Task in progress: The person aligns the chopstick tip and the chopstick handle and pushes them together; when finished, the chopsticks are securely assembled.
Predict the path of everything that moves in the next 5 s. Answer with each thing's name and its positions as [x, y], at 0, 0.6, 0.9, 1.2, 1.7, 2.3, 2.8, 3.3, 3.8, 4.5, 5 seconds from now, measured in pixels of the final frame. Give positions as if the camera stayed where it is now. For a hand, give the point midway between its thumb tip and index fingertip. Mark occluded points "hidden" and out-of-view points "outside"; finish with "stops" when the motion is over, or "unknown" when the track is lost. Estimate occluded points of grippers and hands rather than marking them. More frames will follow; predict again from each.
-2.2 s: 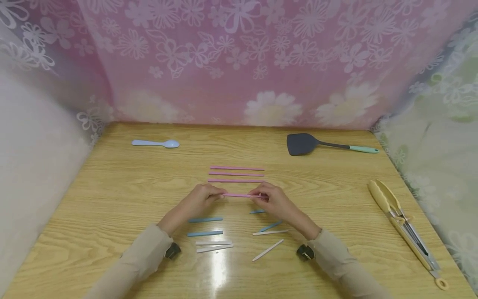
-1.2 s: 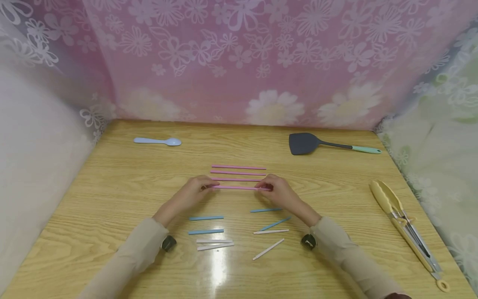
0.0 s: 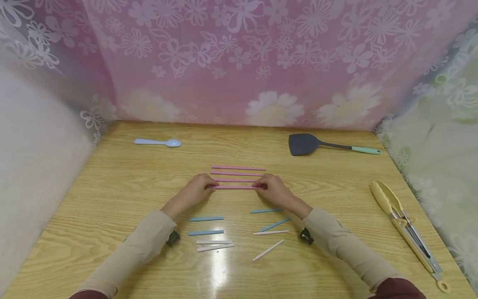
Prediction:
blue chopstick handle: [207, 219] [207, 219] [207, 219] [207, 219] [207, 219] [207, 219] [208, 219] [209, 219] [214, 212] [221, 209] [222, 208]
blue chopstick tip: [266, 211] [266, 211] [266, 211] [266, 211] [266, 211] [266, 211] [265, 211] [265, 211] [257, 210] [251, 210] [251, 209]
left hand: [222, 187] [223, 187] [223, 187] [223, 186] [219, 189] [220, 211] [218, 219] [218, 219] [224, 212] [228, 210] [230, 209]
right hand: [259, 189] [260, 188] [260, 188] [262, 187] [267, 187] [269, 207] [270, 211] [271, 211] [261, 211] [256, 211] [256, 211]

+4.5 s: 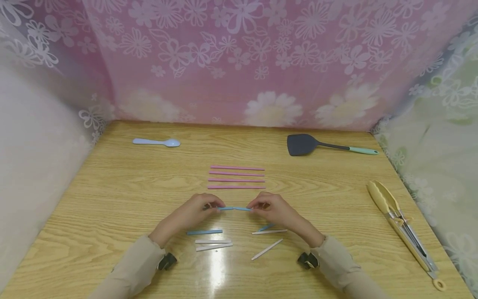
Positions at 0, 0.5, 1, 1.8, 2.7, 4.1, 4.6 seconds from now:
blue chopstick handle: [220, 208] [221, 207] [223, 207] [225, 204] [225, 200] [222, 194] [222, 195]
blue chopstick tip: [250, 209] [250, 208] [251, 206] [252, 205] [252, 200] [252, 195] [252, 196]
left hand: [227, 209] [229, 208] [230, 206] [231, 204] [232, 200] [223, 195] [222, 196]
right hand: [255, 210] [255, 210] [254, 208] [255, 206] [255, 203] [258, 196] [258, 196]

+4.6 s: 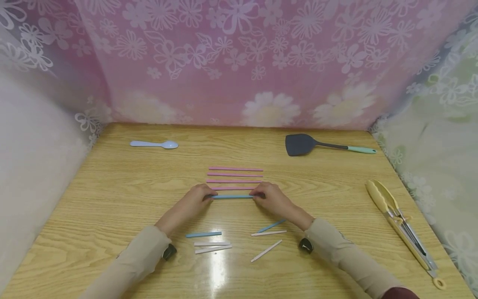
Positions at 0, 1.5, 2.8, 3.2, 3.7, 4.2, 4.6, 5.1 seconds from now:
blue chopstick handle: [204, 234] [204, 234] [204, 234] [204, 234] [205, 235] [205, 234] [213, 223] [221, 217]
blue chopstick tip: [272, 226] [272, 226] [272, 226] [272, 226] [273, 225] [272, 225] [269, 218] [258, 216]
left hand: [221, 197] [220, 196] [216, 213] [212, 228] [213, 235] [212, 234] [220, 223] [228, 217]
right hand: [256, 197] [257, 197] [269, 211] [276, 221] [280, 224] [280, 224] [278, 219] [265, 218]

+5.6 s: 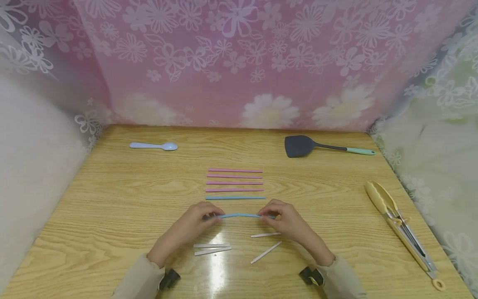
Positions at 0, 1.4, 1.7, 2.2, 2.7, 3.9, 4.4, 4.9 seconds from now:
blue chopstick handle: [221, 217] [224, 210] [224, 208] stops
blue chopstick tip: [257, 216] [255, 211] [254, 208] [251, 205] stops
left hand: [228, 217] [231, 210] [231, 207] [225, 206] stops
right hand: [264, 218] [258, 213] [256, 210] [257, 207] [256, 205] [257, 205] [257, 204] [261, 202]

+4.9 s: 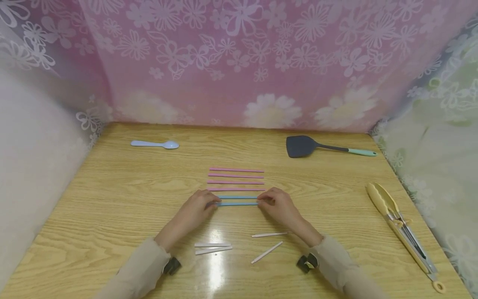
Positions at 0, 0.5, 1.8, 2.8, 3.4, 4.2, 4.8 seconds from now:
white chopstick handle: [211, 245] [211, 245] [213, 239] [222, 224] [222, 224] [223, 221] [225, 221]
white chopstick tip: [269, 234] [269, 234] [268, 234] [256, 224] stops
left hand: [224, 205] [227, 224] [218, 239] [226, 224] [227, 224] [230, 221] [233, 222]
right hand: [262, 202] [267, 217] [273, 234] [262, 226] stops

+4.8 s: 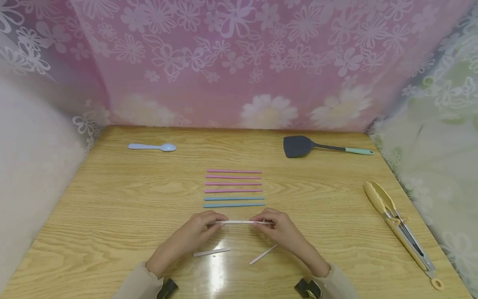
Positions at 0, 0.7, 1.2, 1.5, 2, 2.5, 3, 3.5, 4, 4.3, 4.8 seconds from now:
white chopstick handle: [223, 222] [224, 222] [224, 221] [225, 221] [224, 219] [222, 218] [220, 212] stops
white chopstick tip: [255, 223] [254, 222] [253, 222] [253, 222] [252, 220] [250, 217] [249, 213] stops
left hand: [231, 223] [231, 222] [231, 222] [232, 221] [229, 220] [227, 217] [223, 212] stops
right hand: [257, 225] [255, 224] [254, 223] [255, 223] [254, 222] [255, 217] [257, 215] stops

